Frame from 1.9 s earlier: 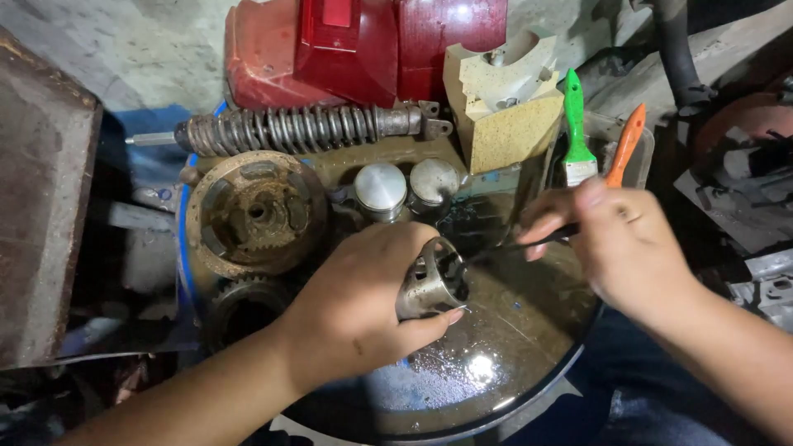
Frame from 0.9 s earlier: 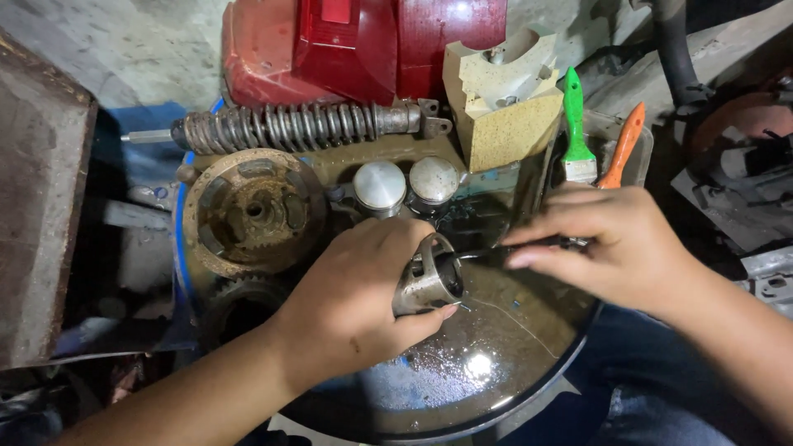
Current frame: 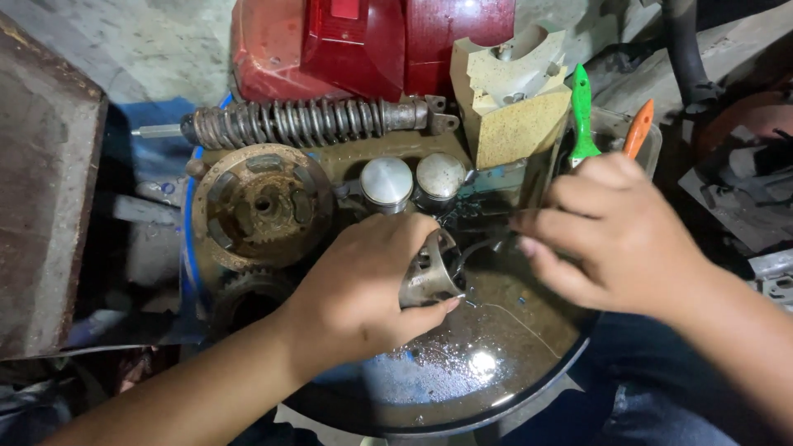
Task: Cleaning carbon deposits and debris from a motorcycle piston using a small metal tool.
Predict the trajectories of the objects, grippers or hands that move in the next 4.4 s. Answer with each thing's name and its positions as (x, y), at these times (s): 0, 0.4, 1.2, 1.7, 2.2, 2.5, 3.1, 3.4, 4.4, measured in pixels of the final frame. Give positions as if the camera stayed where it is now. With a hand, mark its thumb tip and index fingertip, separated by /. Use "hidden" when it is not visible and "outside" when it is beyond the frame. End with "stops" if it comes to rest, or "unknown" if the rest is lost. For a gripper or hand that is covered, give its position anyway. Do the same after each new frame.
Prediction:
thin black scraping tool: (506, 237) (512, 239) (521, 238) (515, 243) (522, 238) (518, 246) (542, 238) (542, 235) (520, 253)
left hand: (452, 306)/(432, 253) (457, 306)/(434, 257) (462, 307)/(437, 255) (459, 308)/(433, 259) (467, 304)/(443, 267) (465, 309)/(443, 263) (473, 314)/(447, 259) (469, 314)/(443, 261) (465, 314)/(443, 264)
right hand: (523, 243)/(527, 231) (531, 245)/(554, 242) (549, 230)/(559, 237) (529, 246)/(528, 239) (557, 228)/(559, 239) (547, 242)/(555, 243) (576, 232)/(585, 243) (583, 225)/(589, 243) (540, 264)/(542, 243)

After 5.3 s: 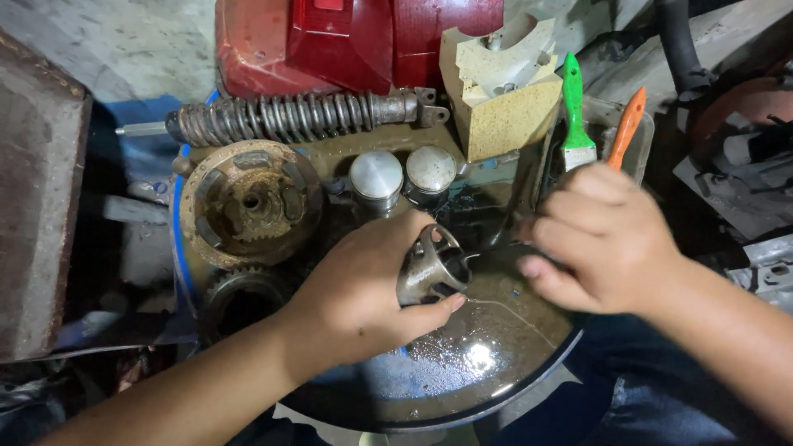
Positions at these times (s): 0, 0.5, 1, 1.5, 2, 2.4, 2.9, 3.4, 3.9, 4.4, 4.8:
thin black scraping tool: (511, 247) (530, 234) (517, 237) (501, 252) (505, 247) (505, 250) (525, 236) (513, 247) (504, 251) (519, 247) (520, 244)
right hand: (526, 261)/(543, 243) (559, 240)/(568, 225) (542, 252)/(541, 233) (523, 273)/(518, 242) (535, 262)/(536, 238) (536, 274)/(548, 253) (572, 239)/(545, 230) (563, 274)/(543, 252) (553, 293)/(522, 242) (569, 270)/(559, 254) (553, 266)/(562, 247)

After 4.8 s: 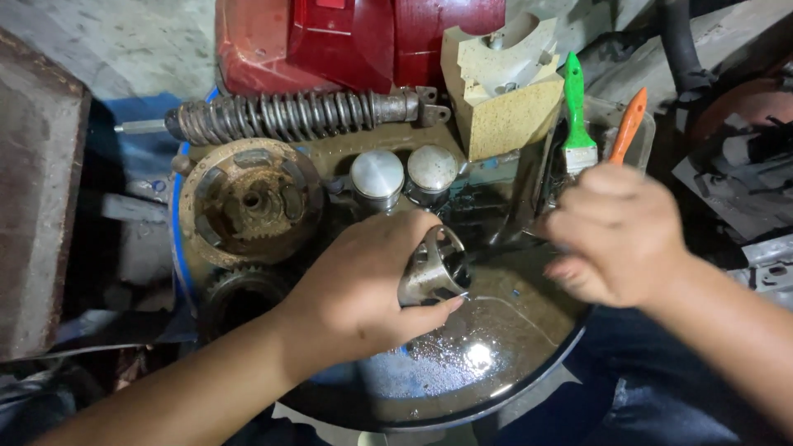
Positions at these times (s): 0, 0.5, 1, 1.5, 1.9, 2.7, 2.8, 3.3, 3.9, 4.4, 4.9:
thin black scraping tool: (520, 244) (532, 234) (530, 234) (522, 237) (517, 239) (524, 239) (504, 250) (504, 251) (533, 231) (508, 246) (523, 234)
right hand: (554, 266)/(562, 247) (568, 257)/(580, 239) (568, 280)/(556, 225) (550, 279)/(549, 232) (551, 272)/(554, 237) (567, 275)/(560, 236) (536, 300)/(538, 247) (533, 308)/(549, 254) (575, 279)/(572, 219) (539, 313)/(527, 231) (560, 293)/(552, 223)

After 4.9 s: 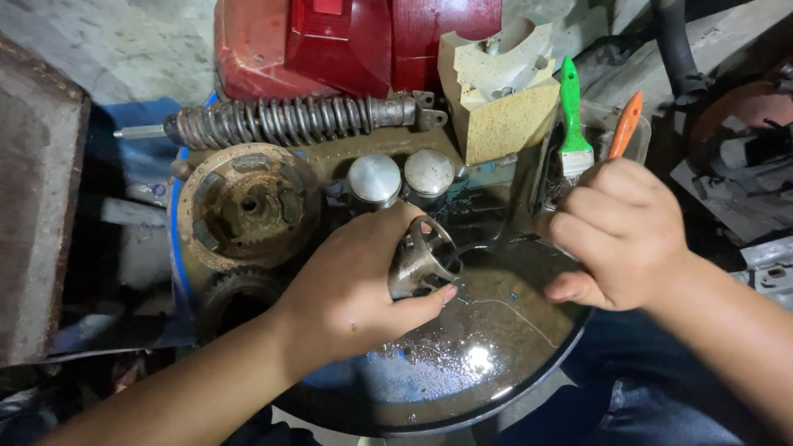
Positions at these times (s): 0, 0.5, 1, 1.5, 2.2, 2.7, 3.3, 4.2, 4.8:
thin black scraping tool: (520, 239) (519, 240) (513, 243) (502, 252) (525, 232) (506, 246) (507, 242) (516, 241) (505, 254)
right hand: (557, 298)/(549, 228) (552, 307)/(559, 236) (539, 313)/(552, 245) (522, 322)/(531, 246) (547, 297)/(570, 234) (528, 319)/(543, 245) (519, 283)/(546, 247) (548, 267)/(561, 241) (528, 303)/(536, 247)

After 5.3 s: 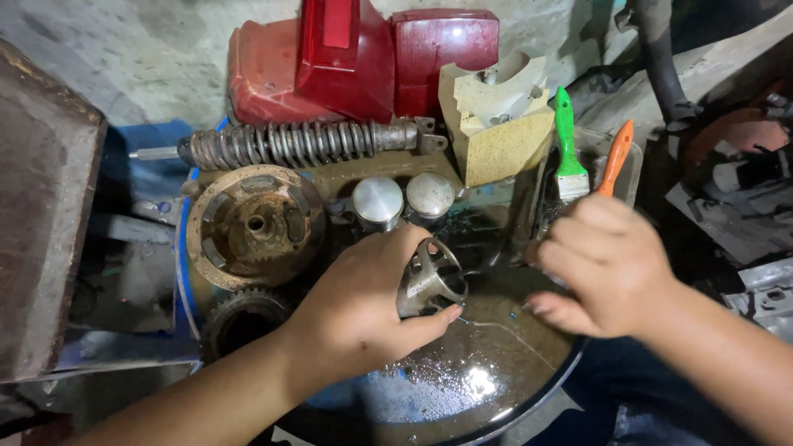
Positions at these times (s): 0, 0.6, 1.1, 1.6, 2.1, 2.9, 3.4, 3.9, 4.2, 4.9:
dirty metal piston with slotted skirt: (430, 280) (426, 284) (423, 295) (416, 294) (422, 286) (420, 284) (423, 287) (422, 290) (424, 296) (430, 303)
thin black scraping tool: (512, 266) (521, 267) (510, 278) (501, 275) (510, 267) (512, 264) (509, 273) (502, 260) (498, 259) (492, 273)
left hand: (454, 313)/(431, 271) (454, 320)/(426, 275) (448, 329)/(426, 295) (440, 327)/(417, 280) (446, 322)/(421, 280) (447, 321)/(425, 279) (447, 322)/(424, 281) (445, 320)/(421, 279) (448, 328)/(424, 277) (449, 337)/(433, 276)
right hand: (535, 305)/(548, 266) (555, 319)/(552, 261) (534, 330)/(552, 283) (525, 325)/(522, 262) (530, 318)/(539, 260) (541, 316)/(535, 255) (530, 318)/(531, 271) (521, 253)/(549, 253) (516, 250)/(554, 253) (507, 267)/(541, 279)

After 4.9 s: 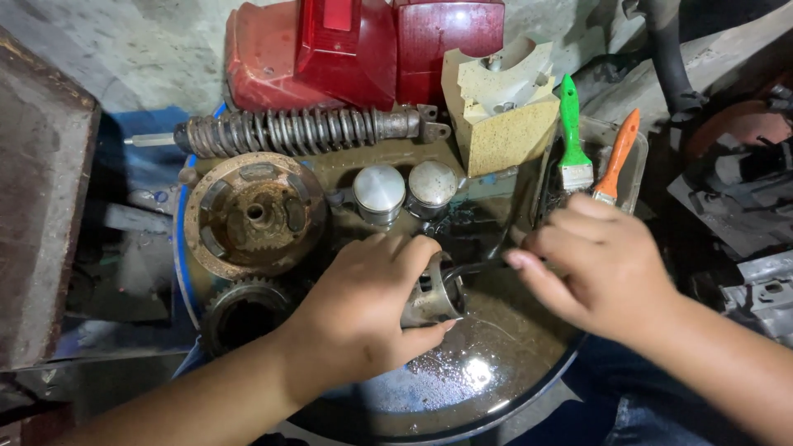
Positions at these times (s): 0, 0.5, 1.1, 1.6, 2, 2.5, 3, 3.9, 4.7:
dirty metal piston with slotted skirt: (432, 292) (432, 293) (426, 287) (425, 287) (424, 285) (428, 296) (435, 318) (438, 308) (432, 311)
thin black scraping tool: (496, 263) (486, 269) (507, 258) (506, 259) (504, 259) (498, 276) (506, 302) (502, 291) (493, 304)
left hand: (452, 327)/(436, 266) (449, 326)/(432, 270) (444, 322)/(428, 262) (438, 321)/(423, 267) (439, 320)/(426, 262) (438, 333)/(420, 281) (446, 356)/(430, 309) (452, 344)/(436, 288) (450, 346)/(432, 291)
right hand: (512, 257)/(546, 269) (496, 268)/(516, 278) (503, 268)/(522, 263) (502, 283)/(519, 280) (499, 280)/(527, 285) (487, 299)/(507, 303) (491, 327)/(497, 322) (492, 313)/(521, 302) (494, 318)/(526, 302)

